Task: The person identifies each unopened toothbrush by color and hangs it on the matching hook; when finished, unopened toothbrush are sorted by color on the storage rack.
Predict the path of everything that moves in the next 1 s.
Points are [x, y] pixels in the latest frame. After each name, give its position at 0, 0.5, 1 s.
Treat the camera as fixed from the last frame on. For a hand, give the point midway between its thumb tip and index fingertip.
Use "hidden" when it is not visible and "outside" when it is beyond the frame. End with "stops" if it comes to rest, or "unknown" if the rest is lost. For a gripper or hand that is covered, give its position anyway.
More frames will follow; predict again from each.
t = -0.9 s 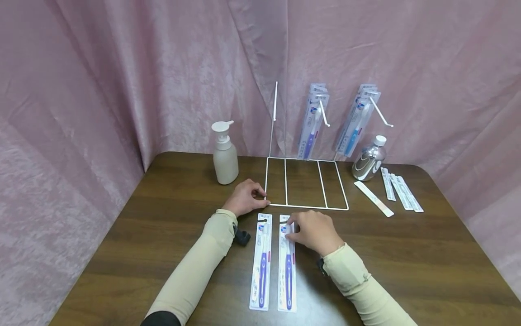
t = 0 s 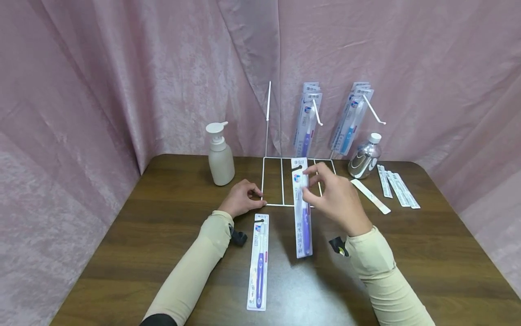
purple toothbrush in blister pack: [302, 207] [322, 166] [310, 156]
right hand: [302, 182] [326, 142] [315, 135]

